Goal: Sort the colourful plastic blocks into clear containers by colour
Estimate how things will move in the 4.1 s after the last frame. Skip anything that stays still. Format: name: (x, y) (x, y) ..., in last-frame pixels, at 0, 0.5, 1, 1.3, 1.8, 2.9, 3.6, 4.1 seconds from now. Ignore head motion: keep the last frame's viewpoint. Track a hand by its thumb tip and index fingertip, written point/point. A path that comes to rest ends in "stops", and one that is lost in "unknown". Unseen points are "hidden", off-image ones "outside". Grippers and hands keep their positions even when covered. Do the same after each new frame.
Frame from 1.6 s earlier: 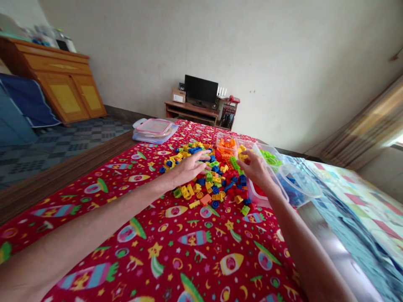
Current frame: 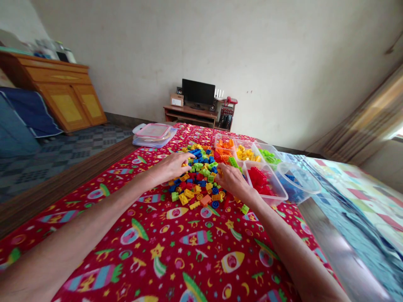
small yellow block: (184, 164) (186, 169) (202, 173) (203, 175) (212, 177) (237, 148) hidden hidden
left hand: (189, 166)/(195, 158) (188, 171)/(192, 169) (207, 177)/(207, 154) (212, 181)/(215, 163) (190, 161)/(194, 155) (179, 155)/(184, 154) (197, 144)/(201, 143) (208, 148)/(206, 149)
right hand: (220, 175)/(218, 171) (218, 172)/(217, 175) (199, 184)/(196, 172) (204, 185)/(200, 179) (207, 181)/(213, 185) (233, 154)/(231, 154) (212, 181)/(208, 183) (210, 184)/(205, 180)

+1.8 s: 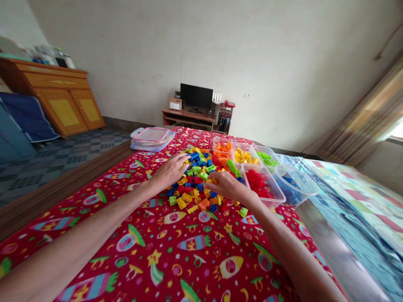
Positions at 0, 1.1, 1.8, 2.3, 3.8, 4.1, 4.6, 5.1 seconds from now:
small yellow block: (210, 180) (234, 151) hidden hidden hidden hidden hidden hidden
orange block: hidden hidden hidden hidden (210, 158) (212, 155) (220, 142) hidden
left hand: (188, 165)/(192, 158) (177, 159)/(182, 157) (195, 148)/(199, 147) (206, 151)/(205, 152) (193, 154)/(199, 159) stops
right hand: (205, 185)/(211, 188) (230, 157)/(229, 157) (210, 185)/(207, 186) (208, 187)/(203, 184) (214, 162)/(213, 162) (217, 157)/(216, 159) (224, 139)/(225, 144) (222, 155)/(222, 158)

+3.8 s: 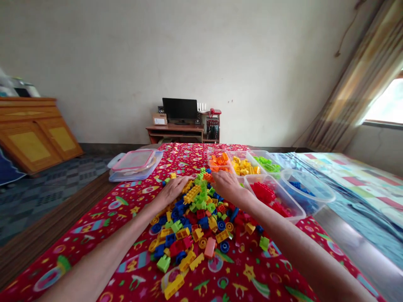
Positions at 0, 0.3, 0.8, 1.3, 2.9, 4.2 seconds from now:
orange block: (209, 177) (210, 172) (216, 156) hidden hidden hidden
right hand: (215, 181)/(213, 181) (216, 175)/(215, 176) (220, 152)/(222, 157) (222, 170)/(222, 174) (223, 158)/(223, 160) (216, 157)/(218, 156)

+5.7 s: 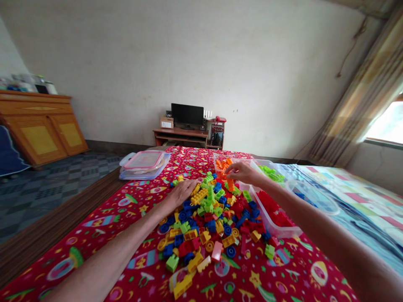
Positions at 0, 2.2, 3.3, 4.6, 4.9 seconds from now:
long yellow block: (199, 196) (204, 187) (230, 175) hidden hidden
long yellow block: hidden hidden hidden (207, 198) (211, 191)
right hand: (228, 177)/(225, 176) (208, 192)/(209, 188) (235, 179)/(235, 186) (217, 195)/(218, 196) (222, 192)/(221, 194)

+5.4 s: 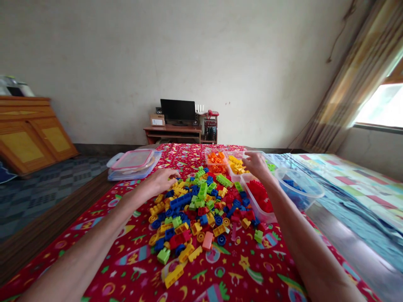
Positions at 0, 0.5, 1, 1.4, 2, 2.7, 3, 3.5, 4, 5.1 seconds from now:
left hand: (176, 180)/(180, 179) (174, 185)/(176, 176) (173, 182)/(179, 178) (182, 178)/(184, 175) (182, 184)/(183, 184) (182, 187)/(184, 188) (182, 186)/(184, 187) (178, 182)/(178, 181) (180, 184)/(177, 184) (199, 184)/(205, 180)
right hand: (243, 159)/(240, 155) (229, 168)/(226, 173) (221, 192)/(216, 190) unknown

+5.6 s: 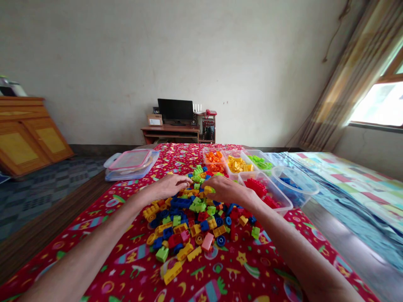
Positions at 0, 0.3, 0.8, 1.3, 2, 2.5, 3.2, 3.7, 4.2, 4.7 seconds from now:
yellow block: (209, 190) (204, 191) (209, 185) (232, 164) hidden hidden hidden hidden hidden hidden
left hand: (188, 184)/(193, 185) (189, 189)/(193, 190) (170, 188)/(172, 186) (165, 200)/(171, 195) (161, 201)/(172, 195) (161, 196)/(171, 194) (166, 191)/(175, 190) (166, 192)/(174, 190) (166, 197)/(174, 193) (165, 197)/(174, 194)
right hand: (209, 197)/(201, 190) (209, 193)/(204, 193) (213, 178)/(213, 182) (236, 159)/(233, 157) (200, 193)/(204, 197) (215, 181)/(210, 181) (211, 188)/(211, 186) (202, 196)/(200, 188) (200, 195)/(199, 188) (202, 196)/(197, 194)

